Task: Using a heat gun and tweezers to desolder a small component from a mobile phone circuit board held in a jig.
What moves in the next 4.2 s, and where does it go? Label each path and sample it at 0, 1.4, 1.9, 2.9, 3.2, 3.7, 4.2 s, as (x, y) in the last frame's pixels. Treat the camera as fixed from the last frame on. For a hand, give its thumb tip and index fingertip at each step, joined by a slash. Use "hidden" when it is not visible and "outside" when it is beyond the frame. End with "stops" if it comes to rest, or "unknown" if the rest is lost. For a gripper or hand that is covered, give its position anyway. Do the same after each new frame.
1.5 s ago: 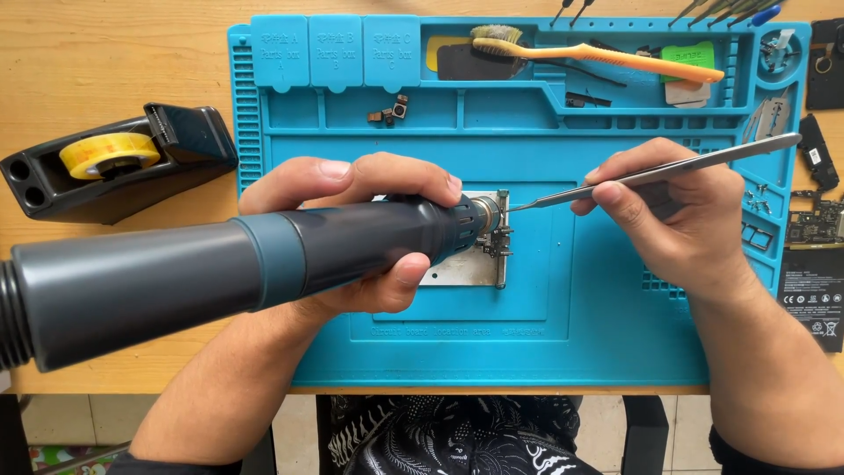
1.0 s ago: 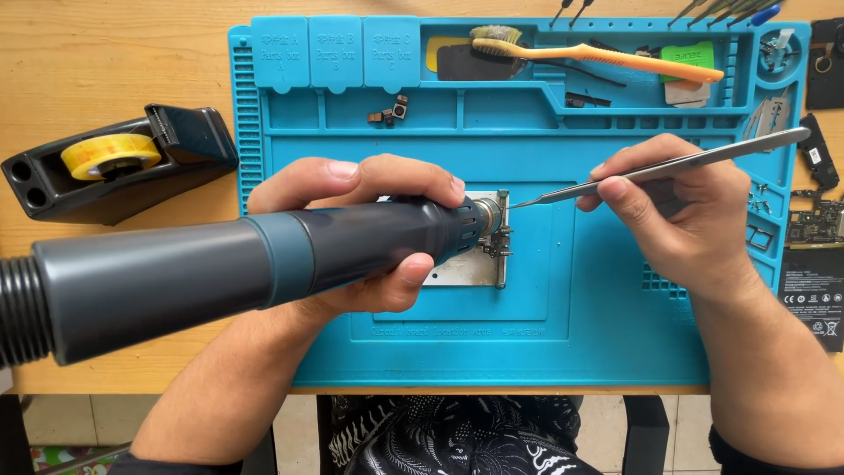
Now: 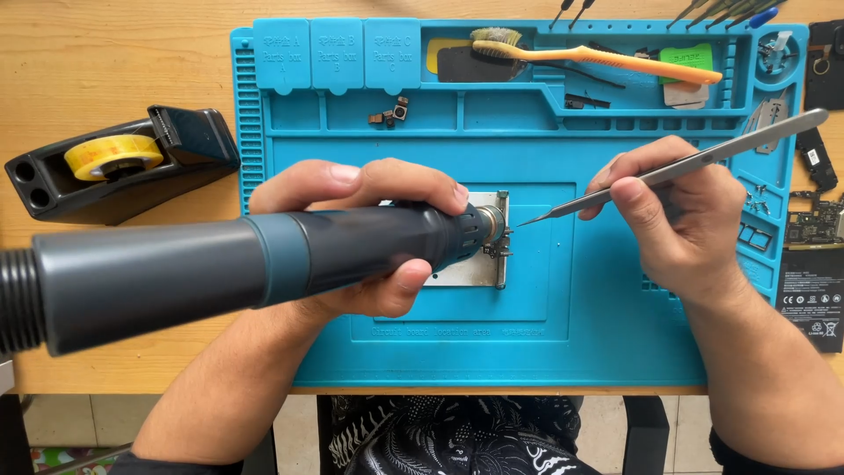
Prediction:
metal tweezers: (673, 170) (652, 200) (655, 203) (657, 204) (655, 207) (653, 207) (670, 191)
right hand: (619, 183)/(614, 180) (595, 216)/(591, 202) (599, 215)/(594, 201) (599, 216)/(597, 203) (594, 217)/(592, 206) (593, 218)/(592, 205) (612, 203)/(610, 194)

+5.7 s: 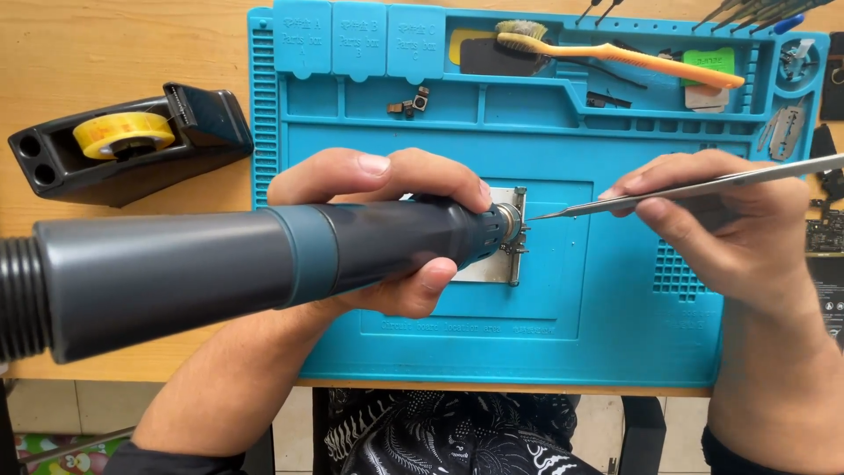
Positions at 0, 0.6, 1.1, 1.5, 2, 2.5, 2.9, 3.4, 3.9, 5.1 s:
dark grey and blue heat gun: (283, 257) (291, 255) (291, 256) (291, 255) (292, 256) (292, 255) (290, 257) (302, 257) (291, 256) (290, 236)
metal tweezers: (688, 190) (678, 195) (681, 196) (681, 196) (681, 197) (679, 199) (688, 196) (705, 181) (730, 149) (677, 182)
left hand: (442, 273)/(383, 178) (444, 274)/(388, 174) (443, 276)/(387, 177) (445, 277)/(390, 178) (446, 275)/(389, 181) (445, 276)/(391, 178) (445, 277)/(390, 178) (449, 279)/(396, 180) (444, 275)/(386, 179) (447, 255)/(376, 167)
right hand: (644, 203)/(639, 182) (620, 209)/(612, 194) (623, 207)/(615, 195) (620, 209)/(613, 195) (623, 208)/(615, 196) (619, 211)/(612, 197) (627, 208)/(619, 196) (668, 189)/(658, 171) (687, 154)/(670, 160) (639, 181)/(633, 180)

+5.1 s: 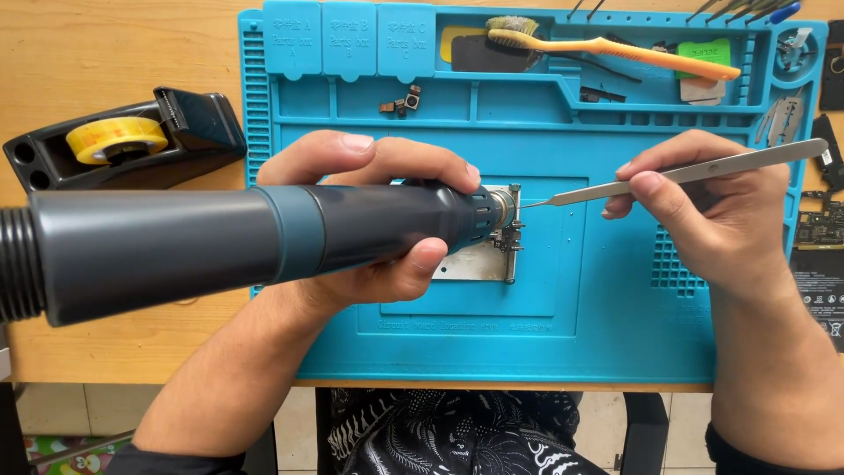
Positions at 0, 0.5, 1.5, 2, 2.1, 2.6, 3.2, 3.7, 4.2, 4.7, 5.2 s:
dark grey and blue heat gun: (274, 236) (272, 236) (269, 238) (269, 238) (270, 238) (270, 238) (265, 242) (264, 237) (262, 239) (264, 242) (255, 244)
metal tweezers: (674, 175) (670, 177) (670, 177) (671, 177) (670, 178) (667, 178) (715, 152) (705, 166) (709, 178) (734, 145) (727, 140)
right hand: (635, 175)/(629, 174) (630, 174)/(623, 175) (632, 174)/(626, 173) (631, 175)/(627, 174) (630, 176)/(626, 175) (628, 177)/(622, 177) (692, 131)/(672, 148) (728, 146)/(692, 147) (726, 156)/(689, 156) (730, 119)/(733, 120) (816, 110)/(765, 112)

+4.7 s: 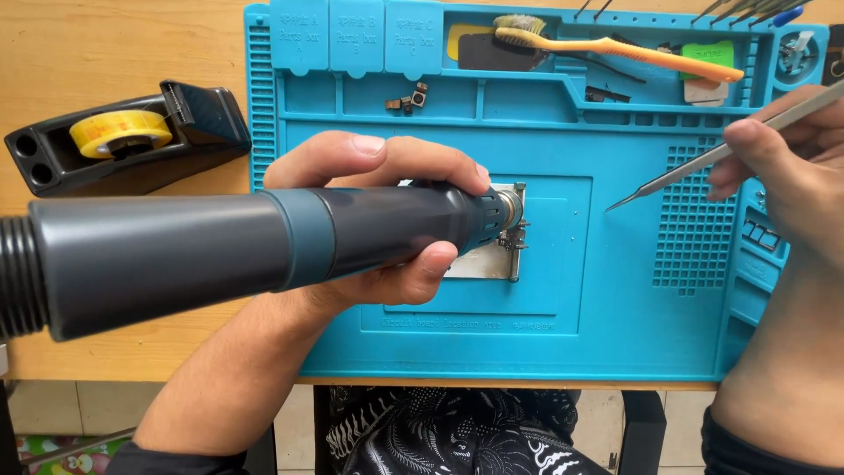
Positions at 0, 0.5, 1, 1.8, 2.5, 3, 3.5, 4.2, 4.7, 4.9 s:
metal tweezers: (732, 148) (726, 143) (678, 168) (680, 170) (671, 180) (668, 180) (669, 182) (673, 183) (674, 184) (694, 180)
right hand: (729, 123)/(731, 123) (813, 114)/(763, 116) (671, 157)/(656, 160) (674, 154)/(661, 161) (665, 167)/(653, 172) (663, 169)/(650, 176) (663, 171)/(651, 178) (668, 173)/(656, 176) (664, 174)/(655, 178) (702, 158)/(684, 167)

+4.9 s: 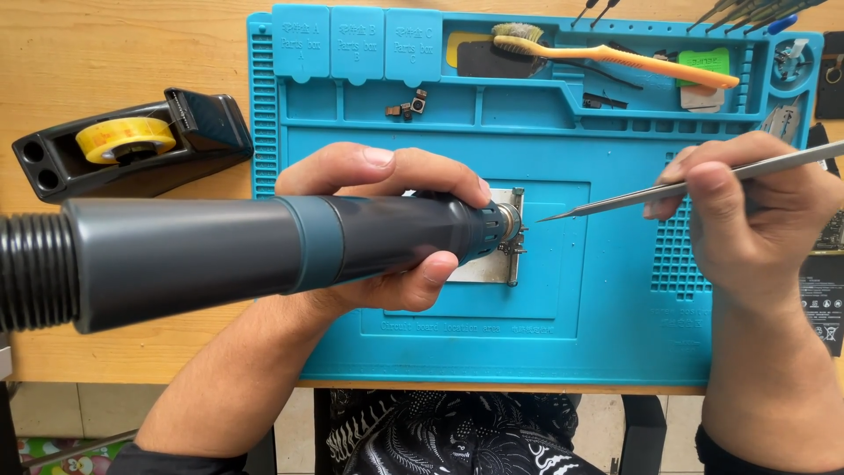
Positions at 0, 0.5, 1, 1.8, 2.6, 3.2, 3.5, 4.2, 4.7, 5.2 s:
dark grey and blue heat gun: (295, 244) (319, 243) (286, 230) (298, 225) (340, 217) (107, 275) outside (282, 335) (237, 327) (233, 310)
metal tweezers: (694, 185) (689, 172) (665, 170) (699, 167) (664, 370) (530, 263) (495, 215) (666, 376) (557, 365) (555, 362)
metal jig with small circuit board: (481, 264) (481, 264) (481, 264) (481, 264) (481, 264) (441, 239) (437, 235) (471, 309) stops
left hand: (442, 268)/(385, 173) (454, 269)/(409, 176) (444, 253)/(373, 166) (458, 246)/(391, 158) (461, 252)/(459, 187) (319, 282)/(186, 173) (188, 266)/(26, 138) (418, 335)/(366, 276) (409, 325)/(345, 255) (411, 320)/(348, 233)
right hand: (702, 163)/(684, 172) (687, 153)/(663, 163) (664, 155)/(640, 166) (724, 148)/(683, 153) (698, 442)/(693, 386) (425, 258)/(408, 230) (412, 257)/(412, 268) (753, 444)/(661, 342) (541, 353)/(548, 340) (540, 346)/(542, 335)

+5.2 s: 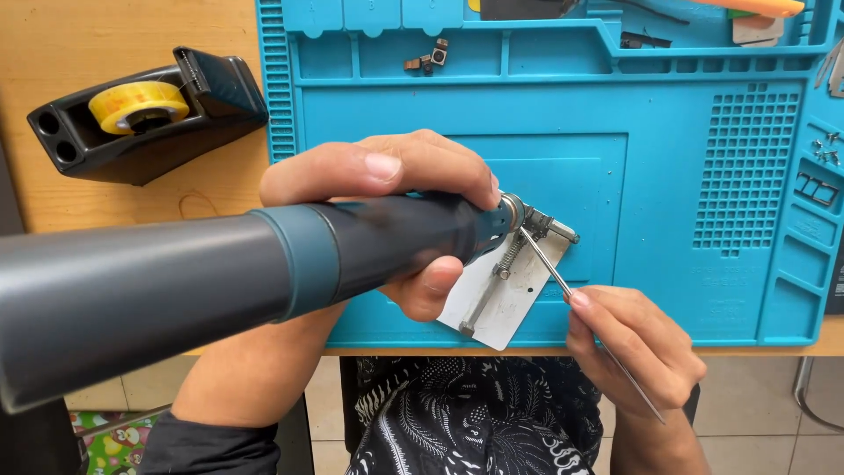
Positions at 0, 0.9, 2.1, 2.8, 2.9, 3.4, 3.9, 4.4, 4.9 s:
dark grey and blue heat gun: (270, 267) (286, 261) (301, 255) (300, 255) (300, 255) (295, 256) stops
metal tweezers: (591, 325) (590, 320) (595, 319) (592, 320) (591, 321) (593, 322) (592, 322) (592, 321) (639, 344)
left hand: (453, 277)/(388, 179) (457, 276)/(406, 170) (461, 277)/(413, 175) stops
right hand: (574, 309)/(577, 298) (574, 305)/(574, 293) (578, 307)/(579, 295) (577, 307)/(577, 292) (575, 308)/(575, 293) (576, 310)/(579, 295) (576, 309)/(576, 296) (578, 309)/(578, 295) (628, 359)/(632, 331)

